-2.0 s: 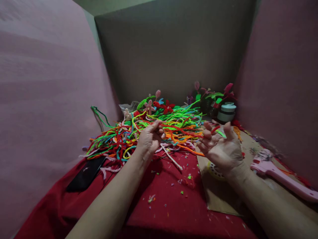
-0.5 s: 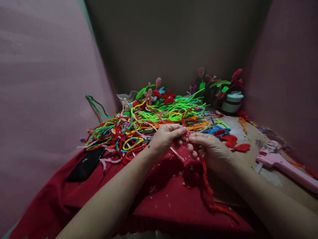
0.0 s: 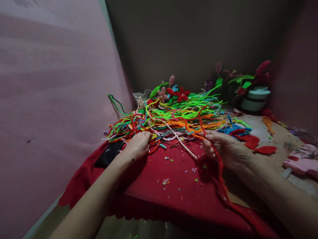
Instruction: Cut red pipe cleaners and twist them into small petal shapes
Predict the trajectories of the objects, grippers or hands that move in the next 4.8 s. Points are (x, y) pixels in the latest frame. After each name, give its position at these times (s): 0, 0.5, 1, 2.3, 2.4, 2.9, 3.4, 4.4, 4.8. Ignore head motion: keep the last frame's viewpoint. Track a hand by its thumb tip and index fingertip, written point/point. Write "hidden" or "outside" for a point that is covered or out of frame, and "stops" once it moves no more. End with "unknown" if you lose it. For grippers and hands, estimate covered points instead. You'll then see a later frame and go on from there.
red pipe cleaner: (219, 161) (218, 163) (216, 162) (216, 132) stops
scissors with red and yellow handles: (155, 141) (147, 137) (144, 116) (202, 131) (199, 131) stops
left hand: (148, 143)/(151, 144) (151, 140)/(149, 140) (156, 125)/(154, 124) (189, 143)/(190, 139) (187, 142)/(188, 140) (182, 141)/(184, 139) (183, 140)/(184, 141) stops
right hand: (206, 137)/(206, 136) (206, 138)/(206, 139) (204, 138)/(205, 132) (215, 126)/(216, 127) (216, 127)/(216, 126) (214, 128)/(214, 128) (213, 128)/(212, 129) (216, 127)/(216, 128) (216, 129)/(214, 129)

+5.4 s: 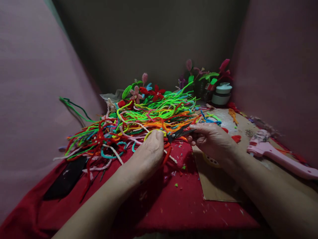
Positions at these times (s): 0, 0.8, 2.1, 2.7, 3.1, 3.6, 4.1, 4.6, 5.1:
red pipe cleaner: (189, 131) (188, 132) (179, 138) (179, 138) (180, 139) (182, 141) (180, 142) (178, 143) (188, 147)
scissors with red and yellow handles: (170, 137) (171, 138) (171, 136) (171, 137) (165, 132) (166, 147) stops
left hand: (161, 144)/(163, 146) (160, 143)/(164, 145) (157, 145)/(161, 145) (159, 145)/(161, 145) (161, 141)/(158, 144) (169, 140)/(169, 146) (183, 150)/(178, 160) (175, 147)/(178, 152) (184, 155)/(187, 159)
right hand: (190, 128)/(190, 130) (191, 129)/(190, 128) (190, 125)/(189, 126) (190, 125)/(188, 125) (192, 124)/(191, 126) (195, 125)/(196, 124) (187, 126)/(189, 129) (195, 117)/(191, 124) (199, 118)/(205, 118)

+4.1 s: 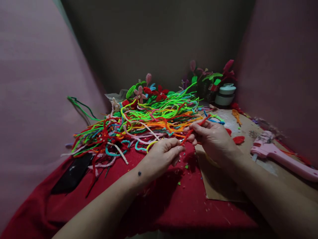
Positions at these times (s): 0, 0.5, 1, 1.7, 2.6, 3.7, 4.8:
red pipe cleaner: (184, 141) (181, 142) (191, 146) (193, 128) (204, 129) (199, 117) (211, 117)
scissors with red and yellow handles: (169, 143) (169, 143) (169, 143) (169, 143) (169, 143) (169, 143) (162, 133)
left hand: (186, 148)/(181, 158) (179, 146)/(182, 151) (188, 154)/(190, 158) (184, 146)/(187, 151) (180, 145)/(181, 145) (184, 145)/(185, 151) (161, 141)/(164, 134)
right hand: (191, 125)/(192, 128) (199, 117)/(195, 123) (202, 118)/(208, 118) (189, 127)/(190, 129) (183, 138)/(185, 137) (186, 138)/(189, 133) (191, 129)/(194, 124)

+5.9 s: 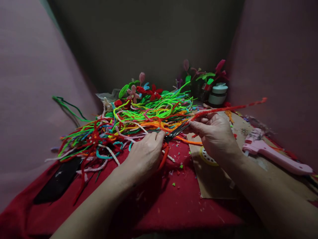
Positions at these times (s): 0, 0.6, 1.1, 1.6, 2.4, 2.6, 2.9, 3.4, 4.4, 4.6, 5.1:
red pipe cleaner: (214, 111) (213, 112) (209, 112) (208, 113) (205, 114) (209, 118) (213, 121) (207, 123) (190, 127) (200, 121) (207, 116)
scissors with red and yellow handles: (168, 138) (169, 138) (169, 137) (169, 139) (150, 136) (155, 139) (162, 143) (156, 135) (153, 130) (154, 129) (169, 137)
left hand: (159, 146)/(163, 137) (157, 145)/(163, 137) (157, 147)/(164, 137) (156, 149)/(163, 141) (154, 123)/(161, 132) (149, 124)/(165, 140) (173, 141)/(176, 149) (176, 143)/(169, 135) (174, 141)/(165, 128) (166, 135)/(162, 128) (160, 147)/(167, 130)
right hand: (189, 121)/(197, 118) (187, 122)/(195, 118) (186, 125)/(192, 120) (186, 126)/(191, 121) (185, 130)/(189, 123) (184, 131)/(188, 126) (181, 136)/(184, 134) (173, 140)/(173, 139) (180, 132)/(178, 134) (181, 127)/(182, 130) (186, 122)/(187, 124)

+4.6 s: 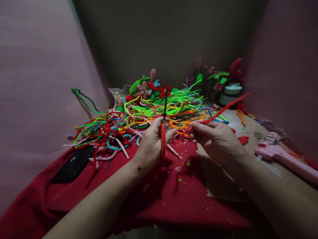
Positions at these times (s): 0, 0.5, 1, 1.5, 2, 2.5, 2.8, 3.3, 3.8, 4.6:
red pipe cleaner: (213, 118) (221, 113) (216, 114) (212, 114) (209, 118) (213, 118) (213, 117) (209, 117) (204, 119) (206, 121)
scissors with red and yellow handles: (164, 123) (178, 133) (177, 134) (176, 133) (176, 134) (177, 135) (177, 135) (177, 135) (169, 126) (170, 127)
left hand: (176, 130)/(171, 123) (168, 143)/(176, 126) (167, 142)/(173, 126) (166, 140)/(172, 125) (167, 139)/(171, 127) (167, 142)/(171, 130) (166, 142)/(171, 134) (165, 142)/(171, 133) (186, 137)/(179, 129) (180, 140)/(176, 128)
right hand: (193, 124)/(193, 127) (198, 119)/(199, 120) (198, 119)/(198, 122) (199, 120)/(198, 124) (199, 122)/(199, 125) (200, 123)/(199, 125) (199, 123)/(199, 125) (198, 122)/(199, 125) (194, 123)/(194, 126) (188, 129)/(188, 133)

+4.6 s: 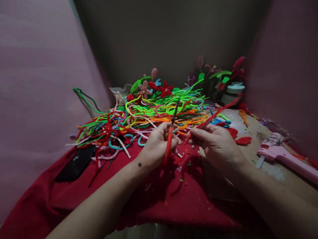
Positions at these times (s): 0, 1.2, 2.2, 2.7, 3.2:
red pipe cleaner: (208, 121) (195, 129) (203, 121) (195, 128) (196, 132)
right hand: (189, 129)/(190, 133) (187, 134)/(189, 137) (184, 139)/(185, 134) (185, 138)/(187, 135) (186, 137)/(190, 136)

